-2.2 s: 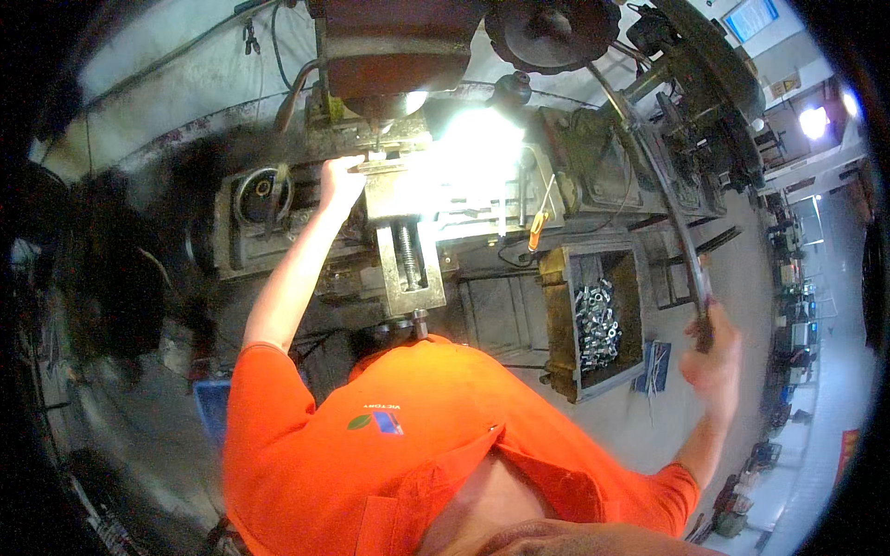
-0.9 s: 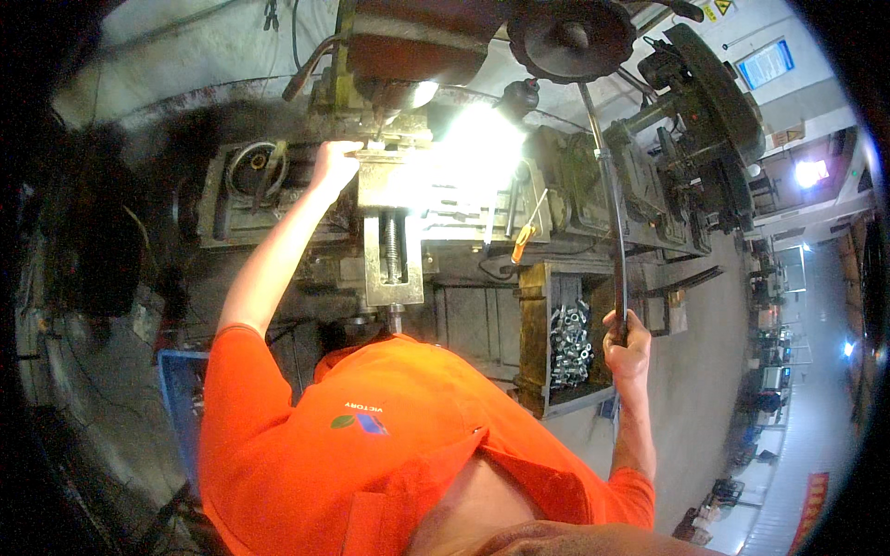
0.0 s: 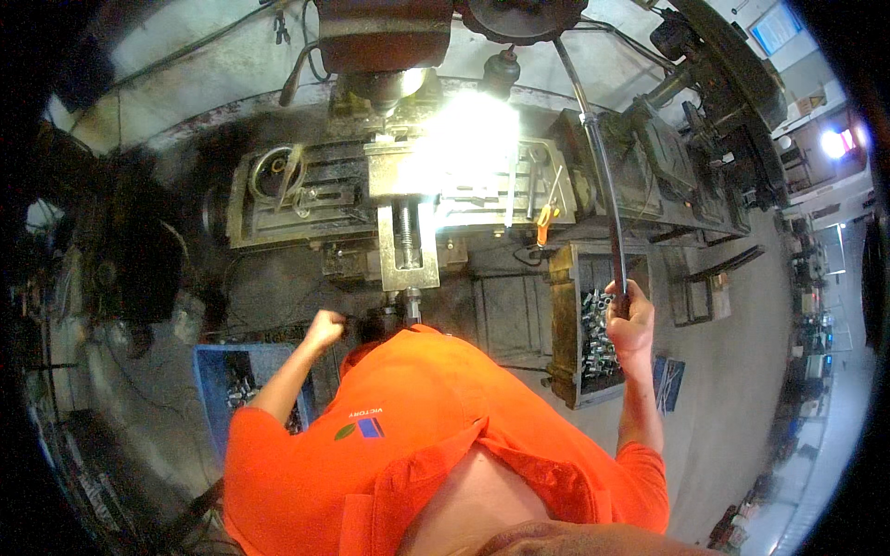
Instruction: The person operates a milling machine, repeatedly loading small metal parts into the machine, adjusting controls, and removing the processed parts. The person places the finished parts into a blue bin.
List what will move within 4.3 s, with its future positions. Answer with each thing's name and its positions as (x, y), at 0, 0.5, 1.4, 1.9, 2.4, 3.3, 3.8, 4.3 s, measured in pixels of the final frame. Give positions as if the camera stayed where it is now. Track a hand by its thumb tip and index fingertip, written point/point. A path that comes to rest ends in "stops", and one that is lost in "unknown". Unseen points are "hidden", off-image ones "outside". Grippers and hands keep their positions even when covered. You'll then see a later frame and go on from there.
long metal feed lever: (602, 164) (596, 161) (582, 163) (581, 164) (580, 163) (572, 156) (659, 103) (757, 52)
black vise crank handle: (364, 318) (361, 345) (355, 346) (355, 344) (357, 343) hidden hidden hidden
left hand: (340, 329)/(344, 325) (336, 355)/(339, 351) (337, 358)/(337, 356) (337, 355)/(347, 353) (337, 355)/(342, 354) (345, 186)/(355, 181) (368, 143)/(371, 145) (365, 139)/(366, 143)
right hand: (612, 314)/(610, 295) (602, 311)/(601, 291) (592, 302)/(592, 288) (586, 303)/(588, 286) (583, 296)/(584, 287) (570, 275)/(574, 268) (759, 452)/(794, 435) (658, 370)/(667, 347)

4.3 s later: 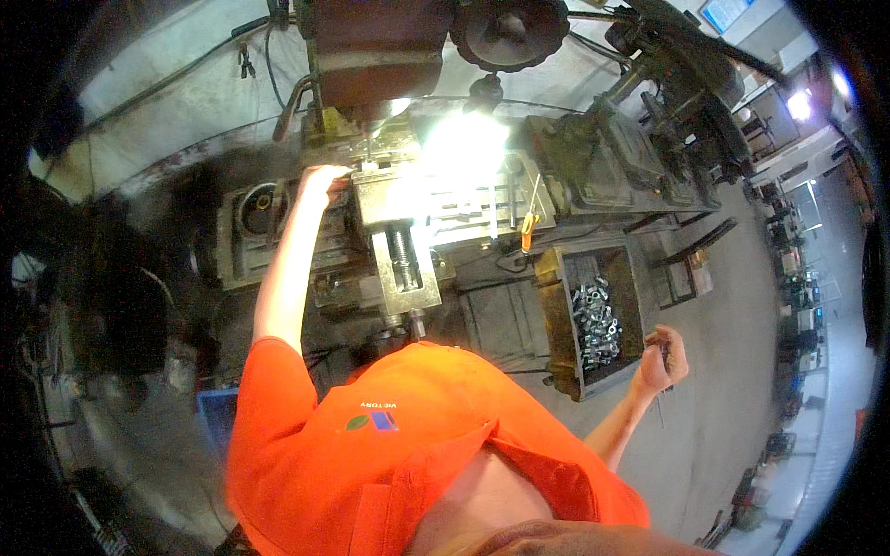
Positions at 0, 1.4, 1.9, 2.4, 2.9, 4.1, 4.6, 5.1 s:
small silver metal part: (369, 167) (522, 293) (524, 312) (582, 346) hidden hidden hidden hidden
small silver metal part: hidden hidden hidden hidden hidden (260, 387) (401, 280) (350, 214)
left hand: (345, 166)/(346, 169) (491, 299)/(486, 292) (503, 306)/(496, 295) (471, 308)/(476, 294) (310, 319)/(309, 307) (257, 380)/(262, 385) (387, 278)/(391, 270) (346, 212)/(350, 212)
right hand: (655, 349)/(660, 327) (500, 333)/(499, 314) (506, 347)/(503, 328) (583, 343)/(583, 337) (510, 320)/(506, 307) (516, 323)/(506, 313) (418, 319)/(397, 301) (482, 294)/(467, 273)

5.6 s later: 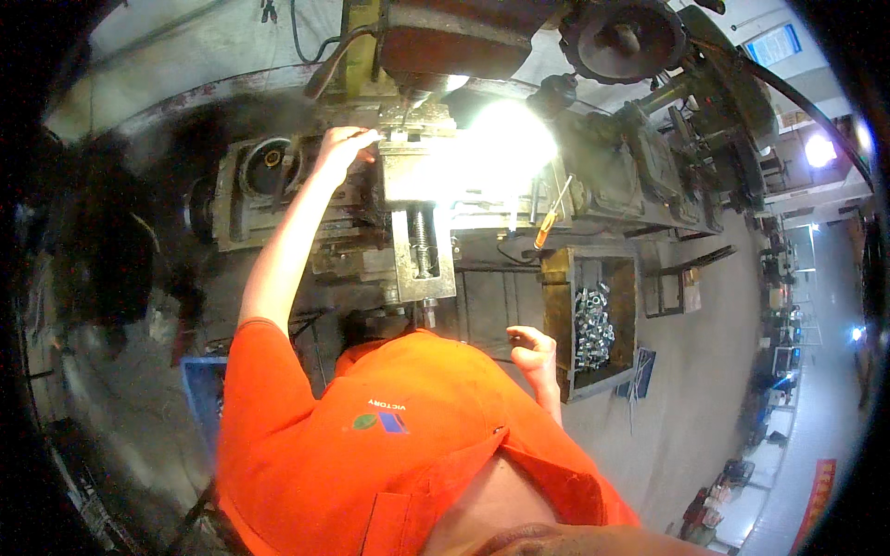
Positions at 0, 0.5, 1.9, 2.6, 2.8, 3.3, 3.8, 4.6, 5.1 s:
long metal feed lever: (793, 95) (793, 95) hidden hidden hidden hidden hidden hidden (776, 201)
wooden-handled brush: (292, 170) (292, 170) (288, 166) (371, 131) (373, 135) (299, 145) (289, 169) stops
left hand: (373, 132)/(377, 135) (373, 137)/(376, 137) (284, 199)/(262, 173) (341, 148)/(342, 138) (345, 149)/(345, 139) (277, 171)/(277, 159) (277, 203)/(272, 186) (370, 158)/(374, 138) (376, 157)/(382, 137)
right hand: (521, 349)/(512, 330) (508, 348)/(503, 331) (498, 347)/(493, 329) (502, 348)/(499, 330) (501, 352)/(497, 335) (505, 351)/(501, 335) (505, 346)/(500, 329) (757, 277)/(777, 243) (811, 327)/(833, 287)

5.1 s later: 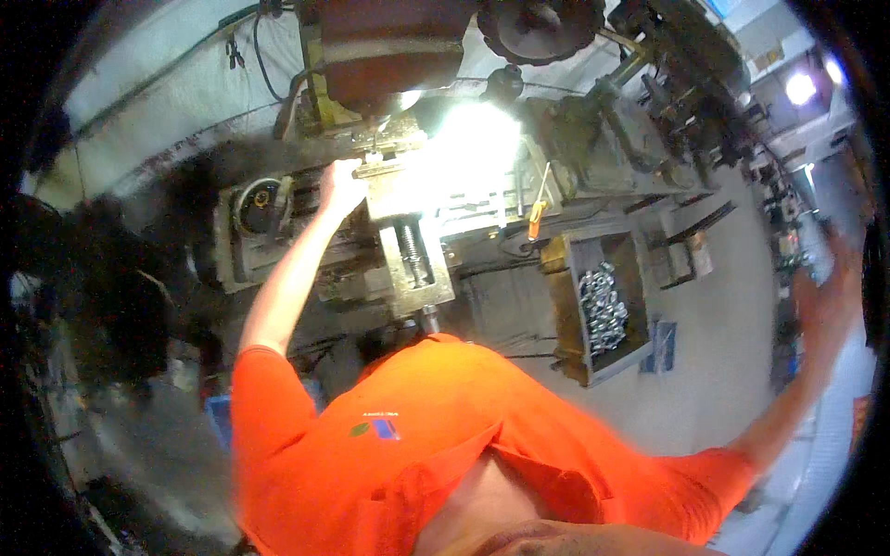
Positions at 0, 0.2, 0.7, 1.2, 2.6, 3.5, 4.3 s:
long metal feed lever: (751, 143) (664, 169) (648, 159) (646, 162) (590, 164) (581, 182) (571, 172)
black vise crank handle: hidden hidden hidden hidden (362, 340) (363, 370) (361, 369)
left hand: (357, 181)/(359, 160) (360, 180)/(359, 163) (360, 178)/(357, 163) (357, 180)/(355, 167) (332, 349)/(334, 343) (361, 395)/(345, 392) (358, 395)/(343, 392)
right hand: (814, 267)/(828, 220) (702, 317)/(701, 274) (686, 305)/(676, 275) (684, 309)/(675, 278) (619, 299)/(612, 271) (602, 301)/(597, 271) (594, 297)/(587, 266)

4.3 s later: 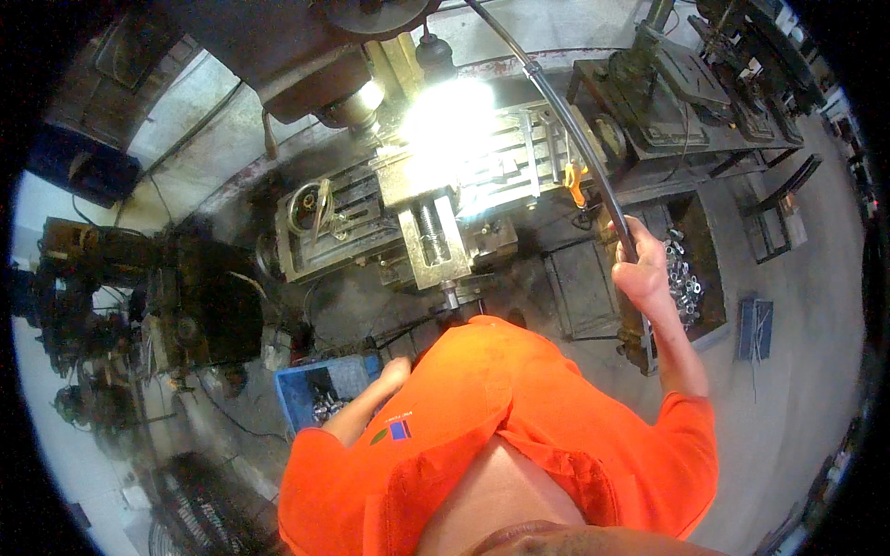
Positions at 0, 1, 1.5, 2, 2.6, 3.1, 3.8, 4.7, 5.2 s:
long metal feed lever: (570, 122) (557, 117) (540, 105) hidden hidden hidden hidden hidden hidden
small silver metal part: (388, 150) (388, 150) (388, 150) (388, 150) (388, 150) (388, 150) (491, 218) (557, 263) (650, 273)
left hand: (418, 374)/(405, 371) (419, 372)/(407, 369) (384, 298)/(391, 293) (368, 166)/(374, 166) (375, 154)/(377, 154) (372, 154)/(373, 155) (472, 222)/(477, 217) (542, 273)/(537, 266) (530, 267)/(527, 266)
right hand: (622, 266)/(611, 229) (601, 254)/(601, 223) (580, 221)/(579, 204) unknown

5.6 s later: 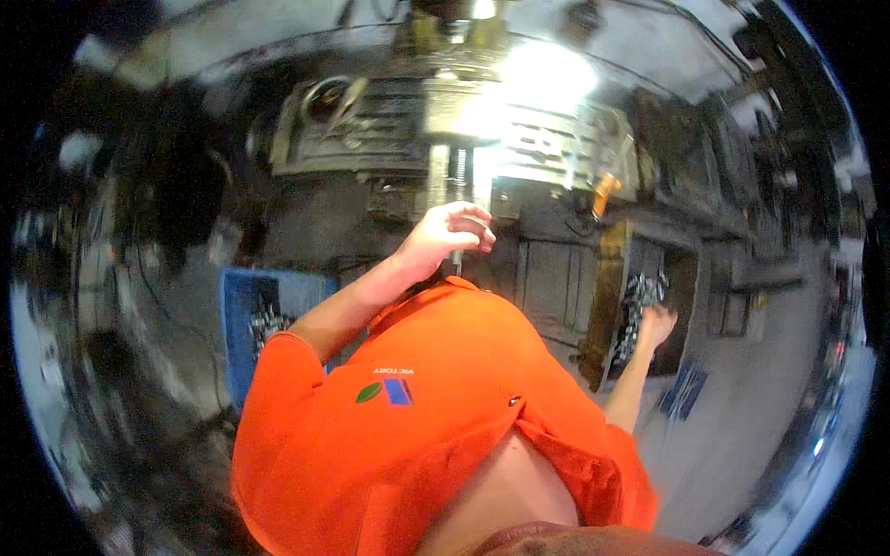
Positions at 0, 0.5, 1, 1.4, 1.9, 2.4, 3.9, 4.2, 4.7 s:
small silver metal part: hidden hidden hidden (311, 316) (401, 190) (470, 200) (454, 81) stops
left hand: (479, 240)/(489, 221) (288, 301)/(285, 291) (317, 321)/(316, 321) (307, 319)/(303, 314) (394, 203)/(398, 169) (463, 193)/(466, 184) (428, 82)/(432, 77) stops
right hand: (650, 308)/(659, 306) (543, 272)/(538, 258) (543, 279)/(538, 266) (543, 291)/(541, 277) (505, 252)/(486, 223) (492, 251)/(475, 214) (541, 292)/(541, 267) (540, 297)/(541, 273) (536, 302)/(538, 279)

